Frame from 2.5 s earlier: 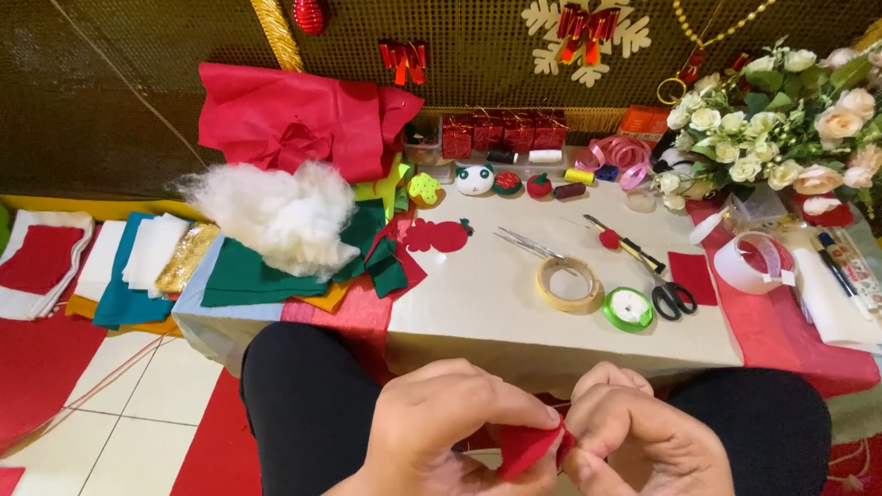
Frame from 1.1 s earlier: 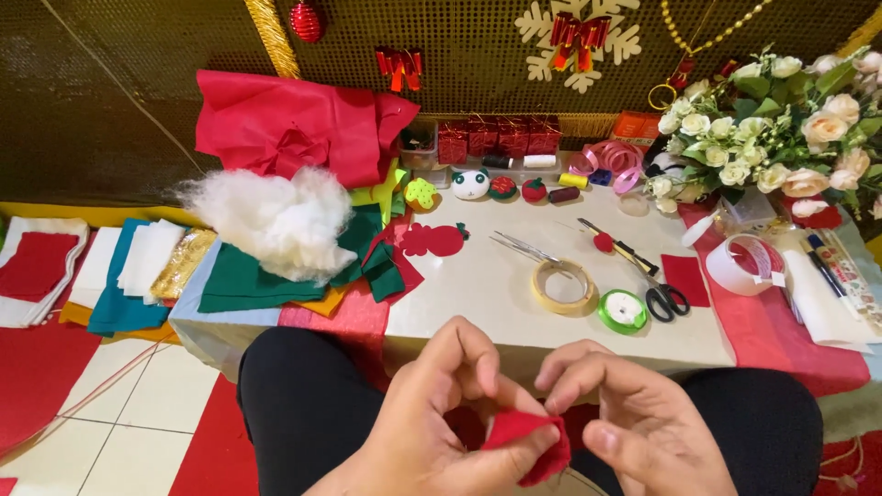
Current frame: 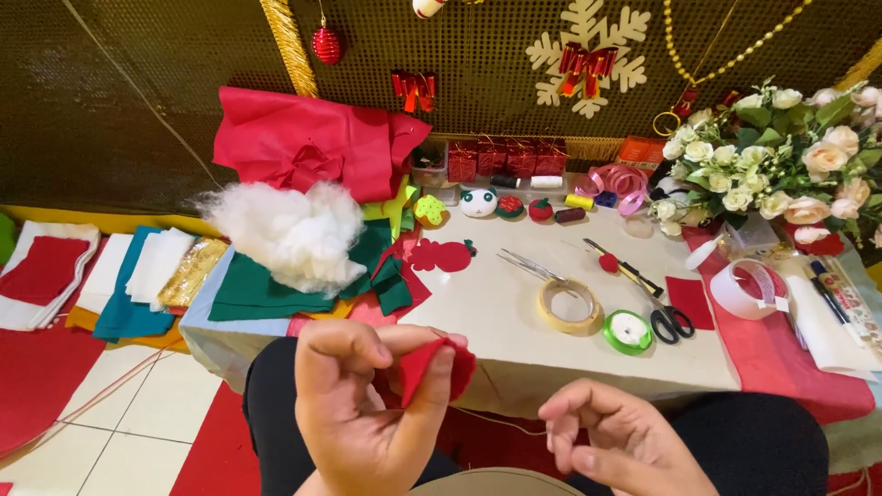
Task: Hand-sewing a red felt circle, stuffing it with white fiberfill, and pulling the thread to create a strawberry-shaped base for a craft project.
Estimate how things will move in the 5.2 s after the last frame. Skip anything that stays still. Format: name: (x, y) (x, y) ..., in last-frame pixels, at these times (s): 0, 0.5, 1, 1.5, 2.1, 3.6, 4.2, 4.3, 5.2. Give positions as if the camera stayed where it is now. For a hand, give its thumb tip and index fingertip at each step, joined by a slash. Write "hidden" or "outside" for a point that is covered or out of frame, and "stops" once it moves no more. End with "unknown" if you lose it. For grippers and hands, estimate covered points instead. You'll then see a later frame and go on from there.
small red felt cone: (436, 369) (540, 456) (554, 472) (564, 443) (547, 381) (517, 359) (556, 374) (562, 378) (541, 418)
sewing needle with thread: (441, 335) (519, 391) (593, 443) (671, 333) hidden hidden hidden hidden hidden
left hand: (447, 363)/(377, 359) (546, 457)/(497, 397) (569, 476)/(533, 413) (553, 433)/(566, 418) (545, 387)/(562, 346) (519, 361)/(532, 331) (508, 417)/(504, 335) (521, 409)/(547, 397) (523, 433)/(522, 428)
right hand: (573, 451)/(543, 415) (591, 442)/(575, 443) (598, 421)/(594, 427) (681, 334)/(665, 331) (665, 384)/(647, 374) (859, 354)/(845, 338) (585, 405)/(591, 397) (585, 412)/(593, 411) (572, 431)/(572, 416)

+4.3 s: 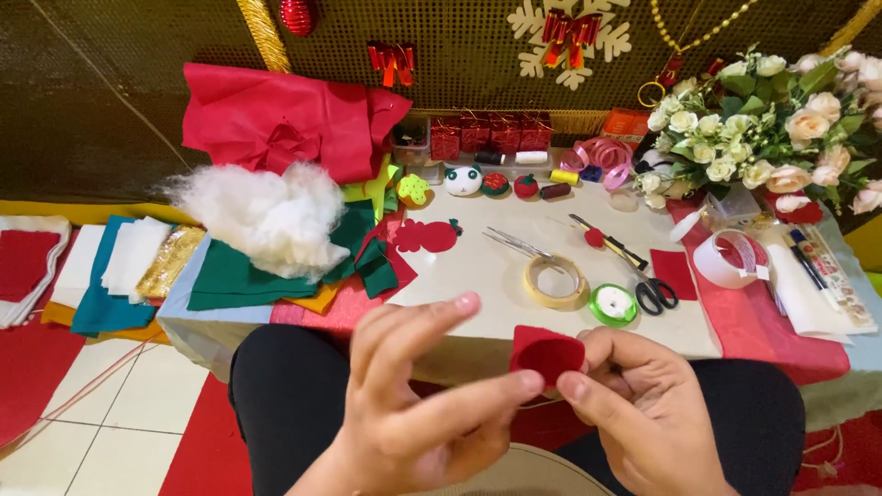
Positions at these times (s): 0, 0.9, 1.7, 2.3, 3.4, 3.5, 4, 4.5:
small red felt cone: (546, 354) (525, 394) (489, 383) (496, 426) (496, 442) (497, 442) (496, 444) (507, 446)
sewing needle with thread: hidden hidden hidden (555, 419) hidden hidden (515, 479) hidden
left hand: (504, 387)/(530, 374) (507, 411)/(505, 406) (498, 382)/(502, 359) (517, 416)/(529, 400) (520, 443)/(516, 454) (522, 442)/(517, 453) (523, 441)/(521, 457) (525, 448)/(524, 422)
right hand: (569, 387)/(577, 385) (556, 406)/(557, 391) (577, 377)/(562, 366) (585, 427)/(583, 406) (545, 470)/(555, 459) (548, 475)/(556, 461) (550, 478)/(554, 462) (568, 469)/(556, 428)

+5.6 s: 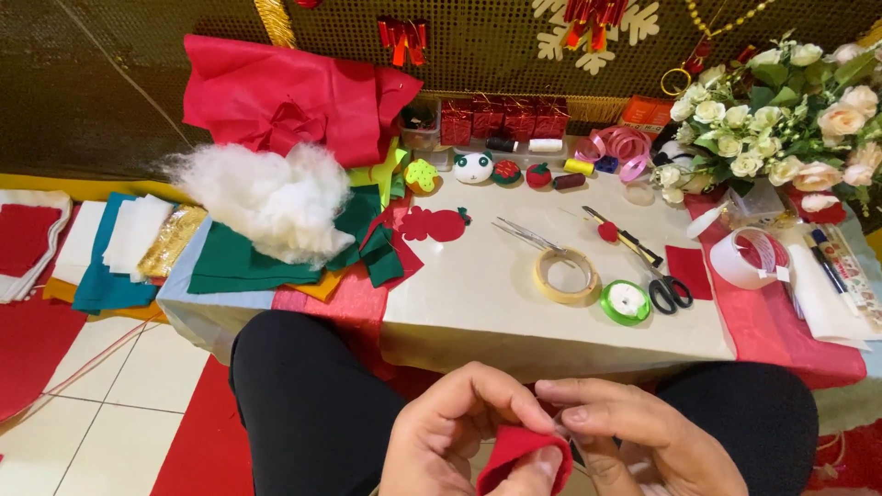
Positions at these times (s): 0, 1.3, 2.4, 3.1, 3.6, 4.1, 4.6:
sewing needle with thread: (566, 433) (555, 419) (551, 423) (553, 433) (553, 436) hidden hidden
left hand: (542, 463)/(530, 428) (542, 463)/(532, 429) (529, 460)/(526, 426) (523, 457)/(524, 424) (534, 459)/(528, 422) (527, 458)/(528, 430) (521, 436)/(532, 430)
right hand: (573, 449)/(577, 423) (579, 440)/(576, 420) (565, 450)/(575, 428) (565, 460)/(574, 439) (566, 458)/(576, 435) (564, 457)/(576, 443) (558, 451)/(575, 445)

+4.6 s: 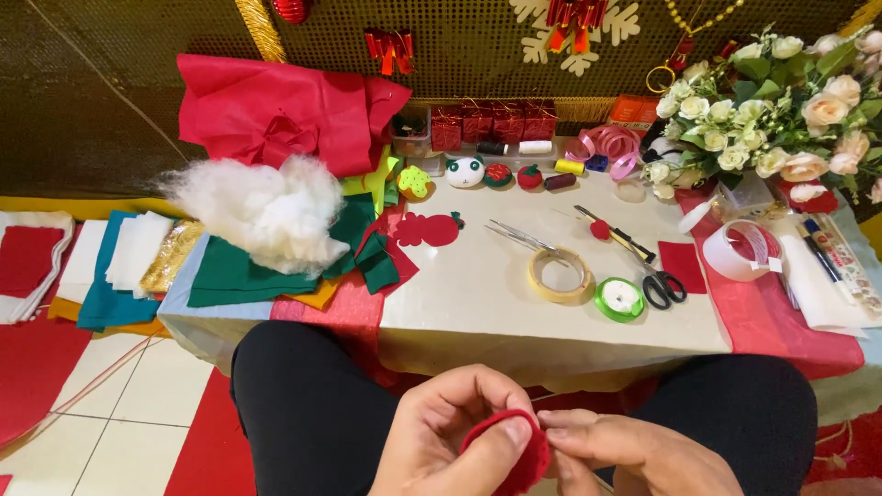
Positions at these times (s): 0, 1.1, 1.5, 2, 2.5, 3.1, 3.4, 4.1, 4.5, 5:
small red felt cone: (510, 449) (516, 454) (515, 457) (512, 455) (514, 454) (503, 355) (459, 252) (410, 169) (384, 149) (353, 140)
sewing needle with thread: hidden hidden hidden hidden hidden (553, 367) (502, 255) (455, 196) (472, 198) hidden
left hand: (510, 434)/(522, 428) (518, 438)/(525, 434) (519, 463)/(522, 445) (529, 467)/(521, 443) (527, 462)/(520, 446) (508, 344)/(511, 334) (464, 245)/(467, 238) (411, 158)/(413, 150) (382, 135)/(387, 131) (347, 125)/(355, 122)
right hand: (549, 448)/(565, 441) (557, 457)/(568, 448) (575, 487)/(572, 455) (577, 485)/(576, 460) (571, 479)/(588, 451) (549, 391)/(553, 367) (517, 281)/(514, 277) (472, 200)/(457, 201) (487, 209)/(475, 181) (574, 93)/(570, 75)

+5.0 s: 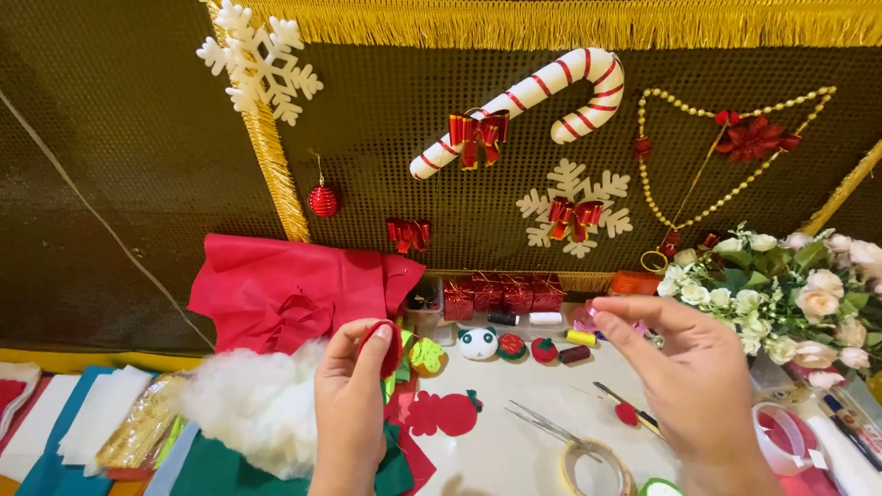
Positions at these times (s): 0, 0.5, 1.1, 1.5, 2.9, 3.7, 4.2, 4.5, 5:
small red felt cone: (383, 347) (377, 347) (388, 349) (394, 351) (487, 428) (505, 429) (497, 438) (492, 435) (472, 422)
sewing needle with thread: hidden hidden hidden hidden hidden (536, 426) (535, 437) (535, 444) (534, 457)
left hand: (379, 333)/(387, 328) (376, 334)/(382, 327) (387, 338)/(391, 332) (392, 340)/(400, 334) (493, 422)/(486, 401) (514, 424)/(519, 411) (512, 439)/(509, 412) (503, 433)/(501, 411) (481, 415)/(480, 394)
right hand: (605, 326)/(598, 308) (732, 363)/(737, 374) (717, 111)/(720, 116) (467, 69)/(478, 63) outside/(833, 495) (537, 461)/(545, 446) outside outside/(548, 445) (561, 486)/(557, 481)

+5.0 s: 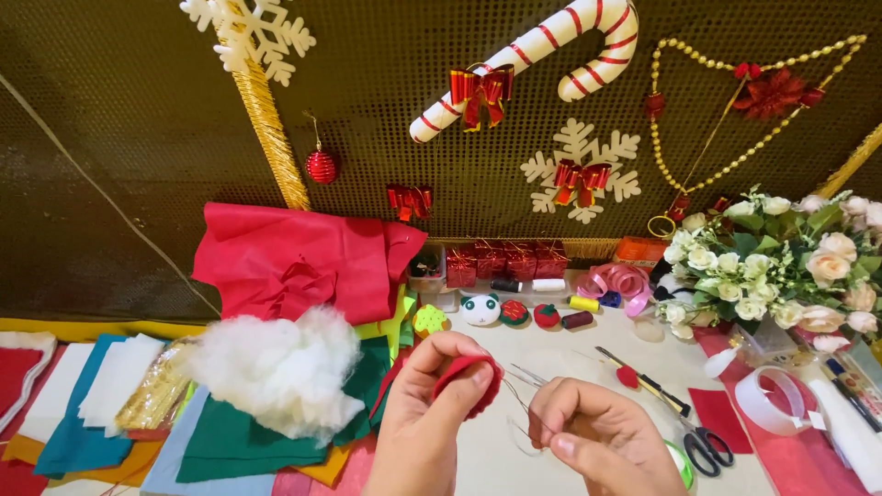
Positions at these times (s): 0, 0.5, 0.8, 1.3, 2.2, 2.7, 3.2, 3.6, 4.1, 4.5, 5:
small red felt cone: (469, 384) (439, 379) (434, 378) (429, 381) (492, 434) (508, 436) (516, 456) (524, 462) (528, 469) (537, 474) (537, 474)
sewing needle with thread: (531, 417) (539, 427) (530, 433) (531, 431) (539, 434) (547, 437) (552, 449) (560, 458) (575, 474) (582, 486) (582, 487)
left hand: (477, 378)/(476, 357) (450, 368)/(447, 351) (445, 367)/(438, 348) (438, 368)/(433, 350) (520, 437)/(503, 416) (522, 446)/(509, 410) (520, 456)/(513, 432) (524, 457)/(525, 437) (528, 460)/(527, 447) (531, 467)/(536, 458) (532, 472)/(538, 461)
right hand: (557, 445)/(553, 441) (575, 474)/(581, 472) (589, 467)/(557, 432) (571, 465)/(571, 460) (529, 464)/(557, 438) (544, 465)/(563, 449) (566, 455)/(583, 477) (569, 482)/(579, 462) (576, 474)/(588, 481) (583, 491)/outside (584, 494)/(592, 493)

